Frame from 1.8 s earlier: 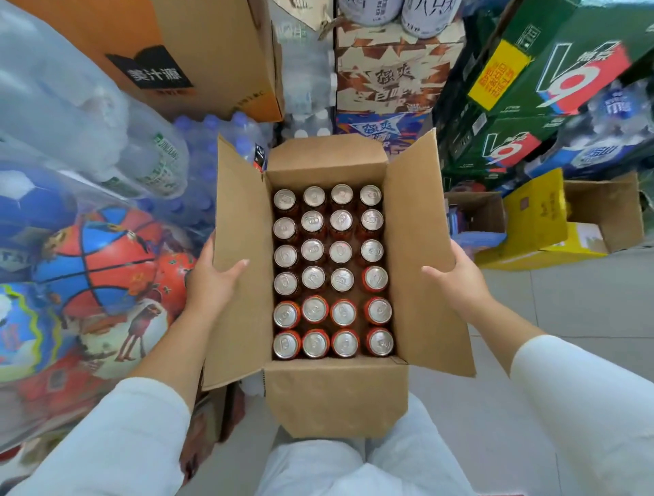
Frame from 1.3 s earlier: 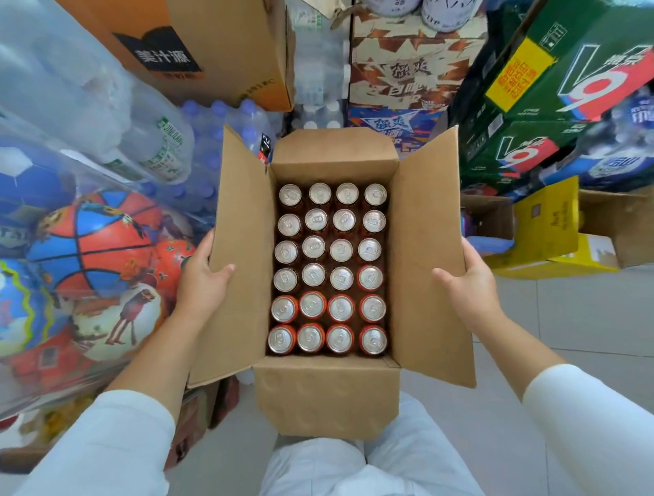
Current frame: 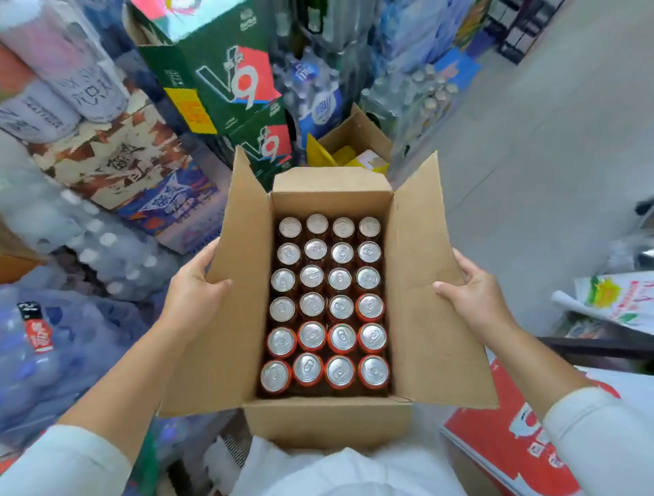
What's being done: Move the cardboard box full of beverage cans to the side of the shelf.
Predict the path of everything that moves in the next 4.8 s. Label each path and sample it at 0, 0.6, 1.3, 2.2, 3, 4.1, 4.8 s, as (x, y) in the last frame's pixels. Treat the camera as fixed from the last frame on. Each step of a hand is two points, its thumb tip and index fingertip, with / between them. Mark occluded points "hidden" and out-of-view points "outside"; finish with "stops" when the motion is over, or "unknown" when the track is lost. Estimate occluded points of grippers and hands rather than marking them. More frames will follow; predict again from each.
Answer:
open cardboard box of cans: (327, 302) (520, 208) (649, 71) outside outside outside outside
red beverage can: (341, 307) (536, 212) outside outside outside outside outside
red beverage can: (312, 305) (524, 193) outside outside outside outside outside
red beverage can: (339, 278) (538, 192) outside outside outside outside outside
red beverage can: (312, 276) (524, 175) outside outside outside outside outside
red beverage can: (342, 253) (556, 167) outside outside outside outside outside
red beverage can: (316, 250) (535, 155) outside outside outside outside outside
red beverage can: (368, 277) (566, 198) outside outside outside outside outside
red beverage can: (369, 253) (577, 177) outside outside outside outside outside
left hand: (230, 286)/(232, 234) (473, 144)/(488, 104) outside outside outside outside outside
right hand: (435, 287)/(440, 250) (650, 209)/outside outside outside outside outside outside

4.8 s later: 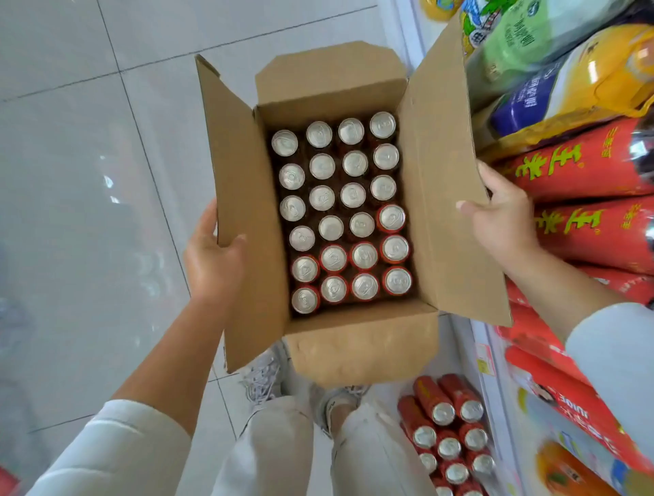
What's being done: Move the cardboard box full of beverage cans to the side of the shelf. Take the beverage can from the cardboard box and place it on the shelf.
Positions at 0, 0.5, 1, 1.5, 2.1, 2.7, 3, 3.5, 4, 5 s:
left hand: (239, 238)/(227, 193) (232, 246)/(191, 207) (233, 259)/(255, 221) (328, 244)/(332, 206) (324, 245)/(332, 212) unknown
right hand: (459, 209)/(463, 162) (466, 217)/(484, 172) (412, 255)/(409, 230) (352, 244)/(356, 213) (354, 241)/(362, 212) unknown

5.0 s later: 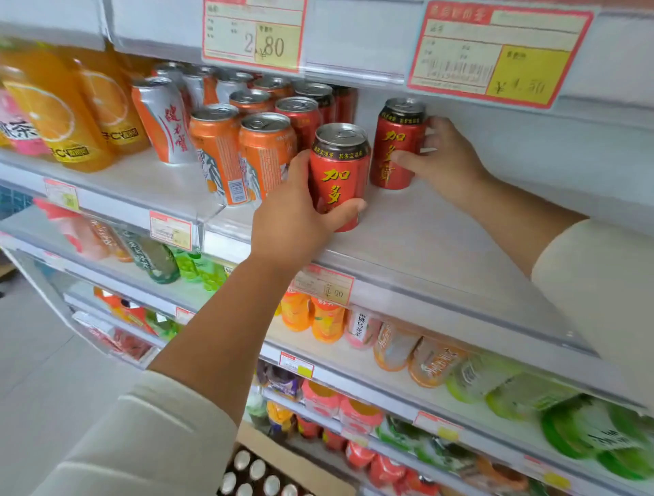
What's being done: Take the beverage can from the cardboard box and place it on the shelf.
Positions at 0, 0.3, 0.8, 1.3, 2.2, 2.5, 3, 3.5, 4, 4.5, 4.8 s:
red beverage can: (398, 144) (377, 128) (372, 118) (367, 103) (367, 103) (367, 103) hidden hidden hidden hidden hidden
red beverage can: (339, 178) (338, 177) (337, 175) (337, 175) (352, 138) (355, 135) (360, 122) stops
left hand: (364, 200)/(319, 155) (361, 197)/(316, 156) (363, 195)/(315, 151) (355, 212)/(320, 154) (304, 265)/(279, 228) (304, 266)/(280, 227) (187, 392)/(176, 362) outside outside outside outside
right hand: (391, 157)/(415, 125) (367, 143)/(394, 120) (362, 132)/(385, 116) (377, 194)/(365, 147) (336, 152)/(367, 124) (340, 155)/(372, 124) (263, 311)/(241, 287) outside/(253, 492) outside outside outside/(238, 490)

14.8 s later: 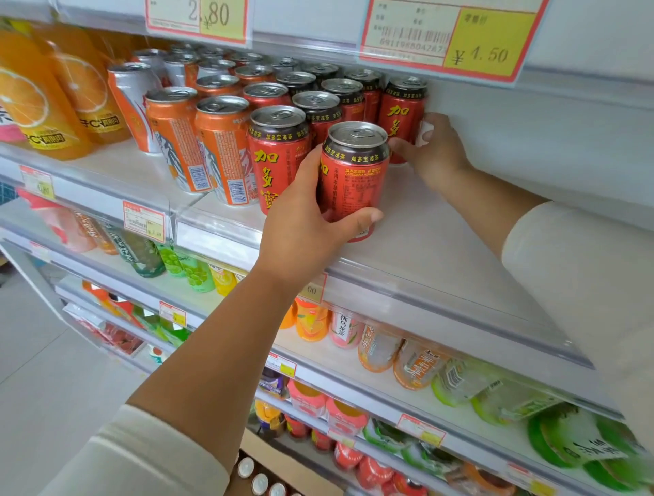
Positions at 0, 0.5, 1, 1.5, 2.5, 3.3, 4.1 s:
red beverage can: (402, 118) (389, 97) (389, 97) (389, 97) hidden hidden hidden
red beverage can: (354, 181) (352, 182) (377, 160) (385, 136) hidden hidden hidden
red beverage can: outside outside outside outside outside (264, 484) (257, 488)
left hand: (380, 212)/(335, 144) (315, 256)/(291, 214) (316, 269)/(294, 230) (314, 268)/(293, 233) outside (247, 489)/(243, 463) outside/(214, 480)
right hand: (389, 140)/(419, 119) (326, 215)/(376, 165) (355, 187)/(396, 152) (359, 153)/(402, 134) outside outside/(263, 467) outside/(254, 470)

